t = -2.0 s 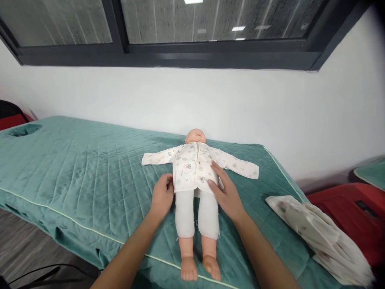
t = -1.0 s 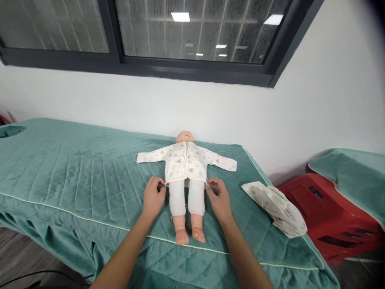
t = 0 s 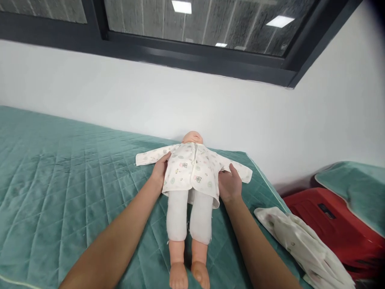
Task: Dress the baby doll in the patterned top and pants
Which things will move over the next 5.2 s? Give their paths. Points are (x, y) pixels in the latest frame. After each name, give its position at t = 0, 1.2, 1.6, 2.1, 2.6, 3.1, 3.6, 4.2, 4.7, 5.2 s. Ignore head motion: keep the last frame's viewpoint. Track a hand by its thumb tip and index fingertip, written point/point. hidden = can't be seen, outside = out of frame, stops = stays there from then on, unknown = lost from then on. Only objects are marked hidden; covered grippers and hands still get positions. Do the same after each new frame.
patterned baby top: (193, 169) (191, 163) (190, 167) (191, 173) (196, 183) (197, 185) (201, 188) (204, 196) (198, 235) (198, 235)
patterned baby pants: (304, 246) (304, 246) (304, 246) (304, 246) (304, 246) (304, 246) (304, 246) (304, 246) (304, 246) (298, 254)
left hand: (175, 152)/(182, 153) (125, 150)/(122, 148) (139, 148)/(135, 142) (163, 166)/(164, 162) (167, 194)/(169, 186) (165, 191)/(168, 188) (181, 194)/(185, 183) (143, 174)/(146, 180) (139, 181)/(134, 181) (154, 211)/(154, 209)
right hand: (230, 163)/(216, 160) (230, 166)/(230, 167) (246, 168)/(245, 163) (211, 188)/(222, 169) (218, 201)/(218, 196) (220, 201)/(220, 191) (205, 191)/(205, 186) (236, 184)/(232, 182) (256, 227)/(255, 218) (292, 243)/(302, 246)

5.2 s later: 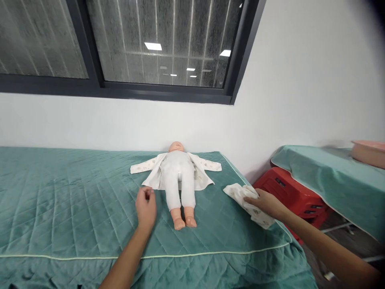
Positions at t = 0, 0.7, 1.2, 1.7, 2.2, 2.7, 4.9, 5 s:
patterned baby pants: (250, 204) (182, 200) (183, 211) (179, 220) (190, 227) (175, 217) (178, 234) (177, 235)
left hand: (157, 192)/(157, 192) (179, 185)/(174, 176) (184, 198)/(182, 184) (150, 178)/(159, 172) (183, 189)/(180, 192) (175, 159)/(180, 162) (190, 205)/(191, 206) (190, 211)/(192, 213)
right hand: (243, 196)/(249, 196) (192, 191)/(188, 183) (194, 206)/(184, 183) (214, 183)/(192, 179) (197, 165)/(190, 158) (174, 168)/(182, 175) (194, 208)/(187, 207) (192, 215)/(188, 216)

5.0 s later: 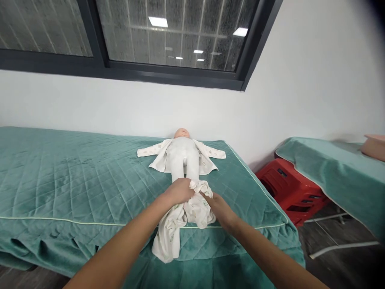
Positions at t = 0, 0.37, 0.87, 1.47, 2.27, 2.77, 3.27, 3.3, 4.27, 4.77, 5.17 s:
patterned baby pants: (183, 212) (184, 212) (186, 205) (189, 188) (184, 175) (184, 175) (183, 175) (183, 175) (183, 177) (186, 174) (185, 174)
left hand: (196, 191)/(198, 193) (197, 191)/(200, 195) (199, 185)/(204, 184) (199, 155)/(198, 160) (183, 153)/(184, 154) (186, 158)/(189, 157) (183, 150)/(186, 151) (183, 150)/(186, 151) (183, 154)/(186, 157) (187, 160)/(191, 159) (184, 154)/(188, 158)
right hand: (199, 194)/(194, 196) (203, 189)/(199, 186) unknown

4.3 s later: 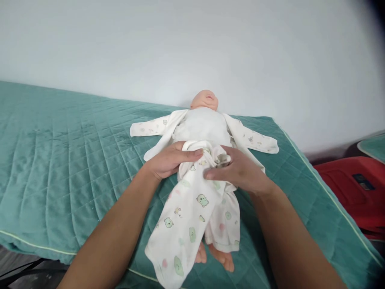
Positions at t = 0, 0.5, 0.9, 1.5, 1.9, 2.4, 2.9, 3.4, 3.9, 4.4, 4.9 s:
patterned baby pants: (197, 206) (207, 200) (203, 199) (207, 196) (206, 194) (209, 224) (225, 250) (206, 243) (210, 230) (213, 236) (207, 224)
baby doll: (203, 158) (204, 156) (204, 157) (205, 158) (205, 156) (204, 162) (208, 169) (206, 168) (206, 165) (205, 169) (203, 166)
left hand: (205, 152)/(210, 155) (213, 172)/(220, 163) (205, 153)/(212, 156) (211, 168)/(214, 167) (207, 163)/(208, 168) (208, 212)/(214, 198) outside/(215, 244) (179, 275)/(175, 272) (182, 230)/(181, 229) (206, 272)/(192, 241) (174, 209)/(175, 205)
right hand: (205, 173)/(201, 158) (219, 147)/(208, 141) (207, 183)/(196, 160) (212, 163)/(206, 150) (209, 159)/(207, 151) (197, 181)/(195, 176) (204, 188)/(198, 189) (206, 193)/(201, 197) (205, 187)/(203, 191) (207, 190)/(204, 190) (209, 189)/(205, 190)

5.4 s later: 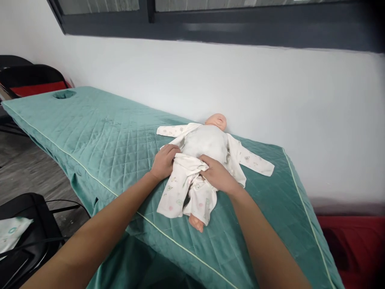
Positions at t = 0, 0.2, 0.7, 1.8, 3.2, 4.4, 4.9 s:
patterned baby pants: (188, 185) (189, 181) (190, 180) (194, 180) (194, 173) (194, 182) (195, 183)
left hand: (180, 158)/(182, 155) (181, 153)/(182, 148) (176, 150)/(180, 147) (205, 138)/(207, 139) (199, 142)/(197, 147) (181, 153)/(184, 147) (185, 146)/(187, 145)
right hand: (199, 169)/(198, 169) (198, 167)/(198, 164) (194, 166)/(193, 157) (211, 153)/(210, 157) (217, 151)/(226, 165) (222, 162)/(223, 163) (225, 164)/(226, 161)

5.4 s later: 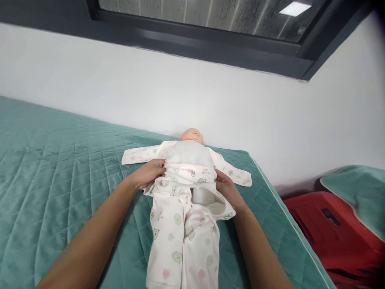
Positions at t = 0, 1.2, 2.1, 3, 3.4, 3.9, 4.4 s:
patterned baby pants: (186, 218) (184, 219) (181, 224) (185, 201) (183, 207) (185, 203) (184, 203)
right hand: (207, 179)/(205, 173) (209, 179)/(207, 174) (198, 181)/(203, 176) (214, 155)/(214, 159) (213, 168)/(214, 170) (211, 177)/(213, 174) (209, 170)/(207, 169)

